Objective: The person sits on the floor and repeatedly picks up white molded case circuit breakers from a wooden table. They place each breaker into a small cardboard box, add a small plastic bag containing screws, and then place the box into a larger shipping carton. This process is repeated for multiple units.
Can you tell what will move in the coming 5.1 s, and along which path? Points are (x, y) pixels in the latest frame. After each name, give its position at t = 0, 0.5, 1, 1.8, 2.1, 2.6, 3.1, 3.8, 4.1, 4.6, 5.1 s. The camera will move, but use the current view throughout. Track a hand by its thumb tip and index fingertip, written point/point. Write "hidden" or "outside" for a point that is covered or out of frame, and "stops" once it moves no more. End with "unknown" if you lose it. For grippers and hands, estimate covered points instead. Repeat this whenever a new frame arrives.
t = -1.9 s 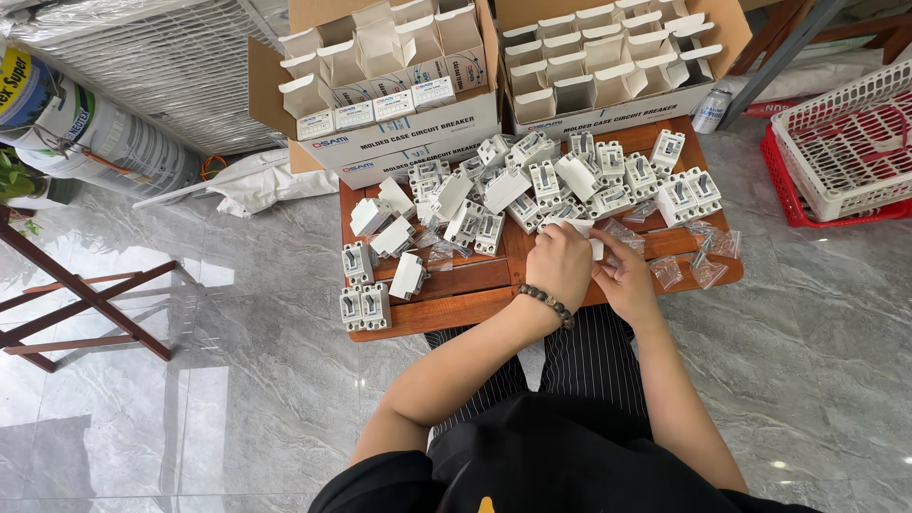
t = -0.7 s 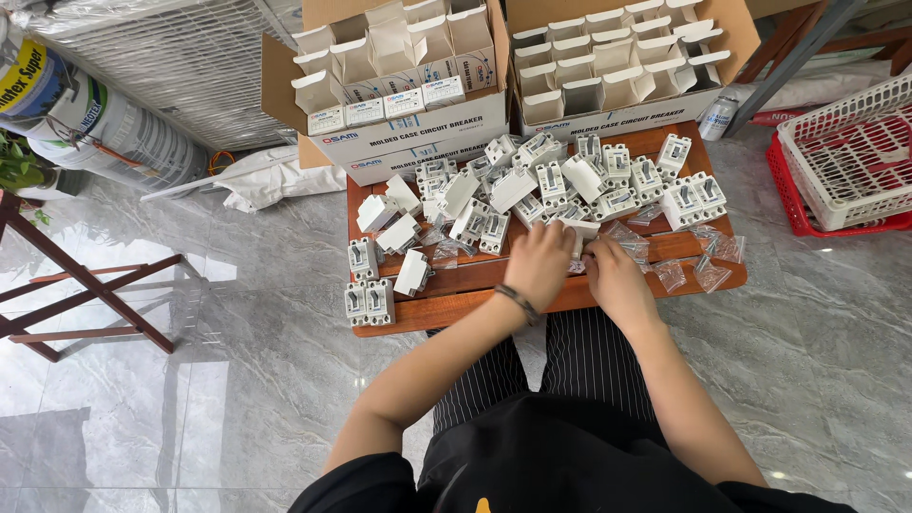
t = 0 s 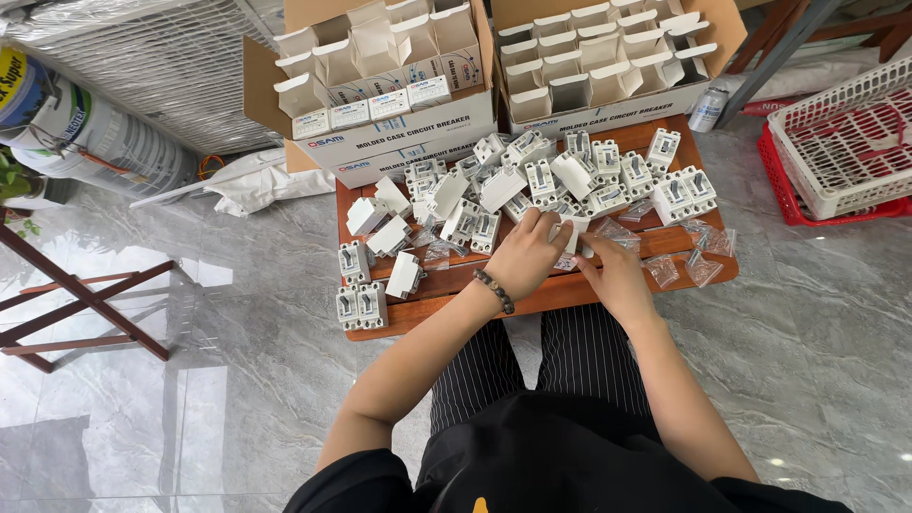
small white cardboard box: (571, 245) (571, 244) (566, 246) (552, 260) (541, 258) stops
small plastic bag of screws: (661, 271) (661, 271) (661, 271) (661, 271) (657, 272) (651, 274) (513, 280) (501, 265) stops
left hand: (556, 243)/(567, 227) (570, 249)/(572, 224) (549, 262)/(559, 236) (523, 267)/(531, 263) (525, 271)/(523, 264) (523, 286)/(527, 278) (503, 275)/(503, 275) (487, 275)/(500, 279) (496, 280)/(501, 282) (488, 275)/(497, 276) (491, 271)/(474, 244)
right hand: (574, 252)/(580, 235) (575, 255)/(578, 236) (574, 255)/(577, 228) (564, 266)/(573, 247) (616, 268)/(631, 253) (658, 266)/(651, 268) (545, 266)/(539, 260) (509, 282)/(511, 287) (513, 284)/(512, 291) (520, 279)/(536, 279) (514, 283)/(516, 279)

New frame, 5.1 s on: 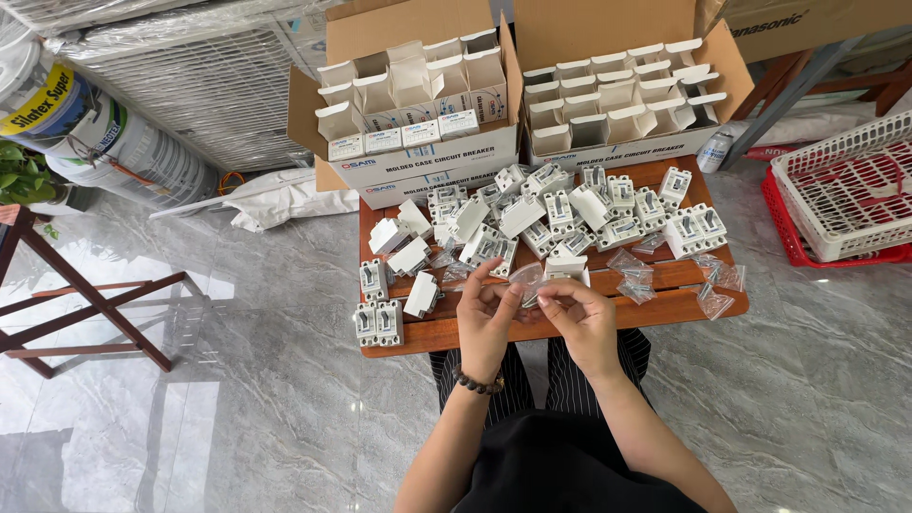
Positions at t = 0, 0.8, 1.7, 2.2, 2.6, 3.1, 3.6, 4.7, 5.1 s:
small white cardboard box: (566, 269) (566, 269) (572, 270) (566, 277) (567, 273) (570, 281) (568, 282) (518, 180) (486, 90)
small plastic bag of screws: (526, 284) (547, 292) (564, 285) (571, 282) hidden hidden hidden hidden hidden
left hand: (518, 286)/(501, 260) (542, 302)/(542, 283) (579, 281)/(582, 267) (535, 276)/(530, 274) (561, 283)/(551, 243) (554, 286)/(565, 272) (556, 292)/(569, 279) (505, 194)/(507, 168) (460, 98)/(470, 67)
right hand: (539, 297)/(541, 295) (549, 299)/(558, 278) (590, 285)/(592, 269) (587, 285)/(592, 267) (583, 275)/(583, 261) (589, 277)/(578, 260) (578, 289)/(572, 271) (590, 300)/(592, 282) (582, 309)/(578, 297)

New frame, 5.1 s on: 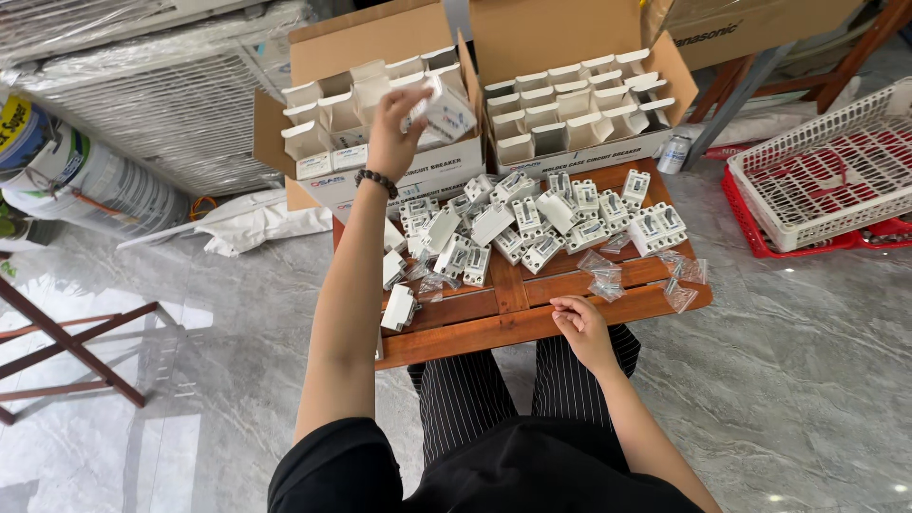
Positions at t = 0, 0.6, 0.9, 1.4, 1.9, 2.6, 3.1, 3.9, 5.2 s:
small white cardboard box: (445, 110) (456, 112) (457, 130) stops
small white cardboard box: (304, 141) (304, 141) (304, 141) (304, 141) (300, 143) (422, 276) (432, 301) stops
white circuit breaker: (587, 234) (587, 234) (587, 234) (587, 234) (587, 234) (587, 234) (587, 234) (535, 247) (510, 321)
left hand: (421, 118)/(429, 89) (439, 115)/(465, 103) (464, 150)/(466, 132) (349, 135)/(345, 120) (333, 140)/(325, 143) (442, 283)/(441, 276) (459, 315)/(458, 310) (451, 333)/(456, 324) (479, 338)/(473, 298)
right hand: (554, 314)/(549, 302) (555, 314)/(550, 302) (554, 314)/(550, 305) (554, 316)/(551, 306) (554, 314)/(549, 305) (557, 314)/(552, 307) (546, 281)/(555, 273) (534, 268)/(548, 246) (529, 337)/(534, 297)

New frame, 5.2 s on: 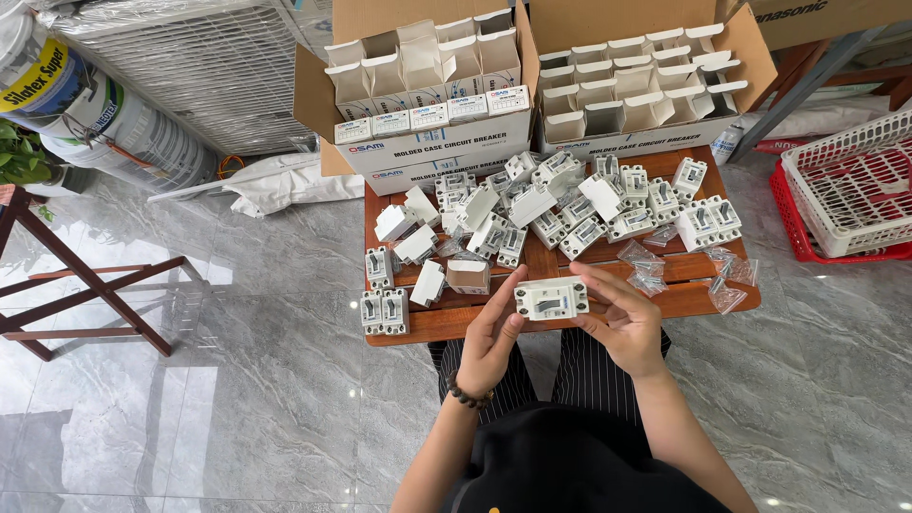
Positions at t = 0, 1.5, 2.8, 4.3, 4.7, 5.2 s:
left hand: (519, 313)/(516, 273) (513, 321)/(499, 279) (548, 332)/(537, 296) (544, 326)/(536, 287) (543, 325)/(535, 284) (521, 312)/(519, 274)
right hand: (570, 318)/(580, 276) (576, 325)/(590, 290) (590, 299)/(577, 272) (586, 298)/(562, 284) (556, 315)/(579, 308) (559, 333)/(577, 281)

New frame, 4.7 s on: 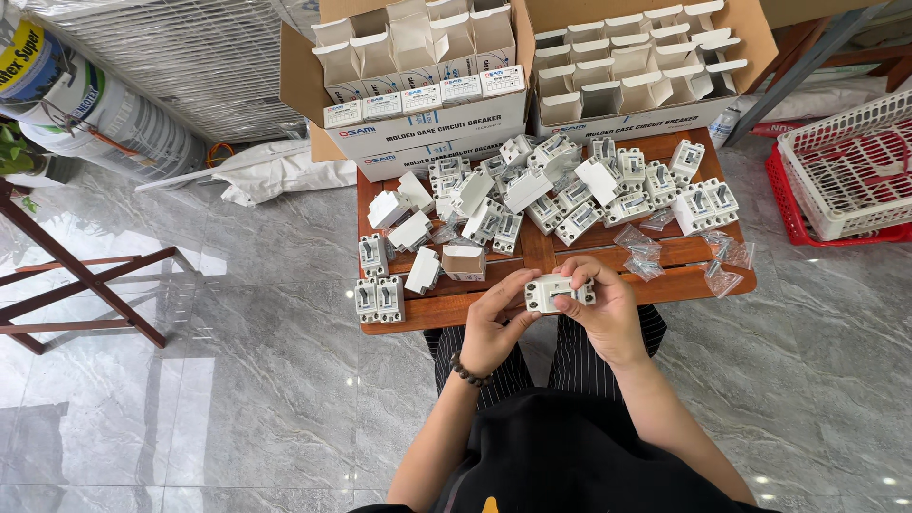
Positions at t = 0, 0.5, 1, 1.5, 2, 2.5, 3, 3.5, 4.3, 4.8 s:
white circuit breaker: (559, 294) (542, 289) (541, 296) (550, 290) (551, 285) (548, 288) (546, 279) (550, 290) (550, 287) (544, 282)
left hand: (538, 310)/(529, 270) (516, 298)/(513, 259) (511, 303)/(502, 270) (522, 306)/(513, 268) (522, 305)/(500, 266) (513, 294)/(517, 270) (524, 302)/(499, 263) (553, 319)/(540, 287) (535, 303)/(521, 273) (520, 300)/(503, 271)
right hand: (550, 300)/(574, 292) (554, 318)/(572, 266) (554, 316)/(563, 290) (567, 304)/(580, 274) (575, 313)/(598, 260) (562, 315)/(585, 275) (583, 289)/(580, 260) (576, 306)/(551, 270) (596, 277)/(550, 271) (572, 301)/(580, 268)

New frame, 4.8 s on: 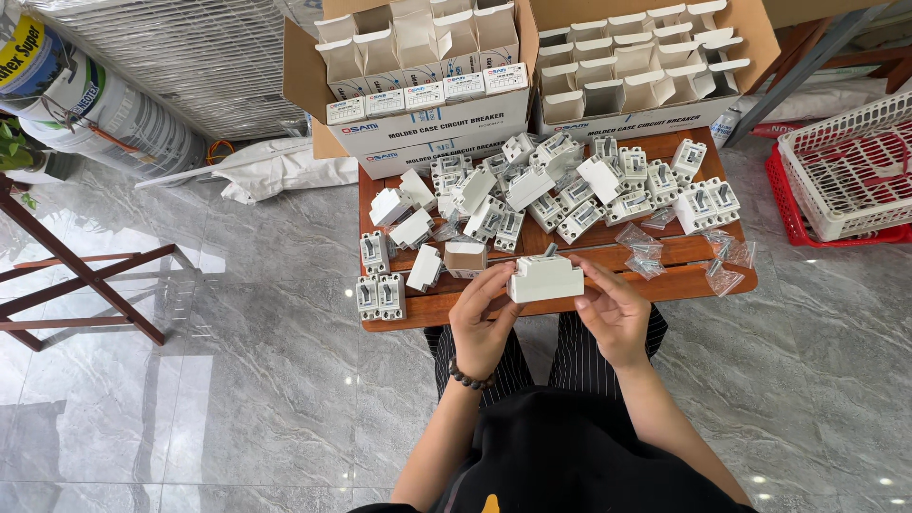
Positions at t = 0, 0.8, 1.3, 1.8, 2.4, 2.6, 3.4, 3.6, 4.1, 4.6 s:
small white cardboard box: (465, 258) (465, 258) (465, 258) (462, 254) (473, 261) (489, 262) (510, 264) (510, 263) (510, 260) (504, 256)
white circuit breaker: (547, 279) (551, 279) (499, 274) (445, 264) (463, 260) (480, 255) (503, 257) stops
left hand: (523, 297)/(506, 267) (523, 301)/(511, 272) (479, 278)/(477, 254) (432, 283)/(426, 245) (451, 273)/(455, 240) (468, 269)/(471, 236) (494, 267)/(507, 242) stops
right hand: (574, 298)/(583, 265) (585, 283)/(580, 260) (530, 295)/(535, 274) (475, 277)/(468, 257) (497, 267)/(476, 244) (514, 270)/(495, 241) (525, 271)/(513, 235) (523, 270)/(511, 235) (520, 266)/(518, 245) (515, 268)/(519, 260)

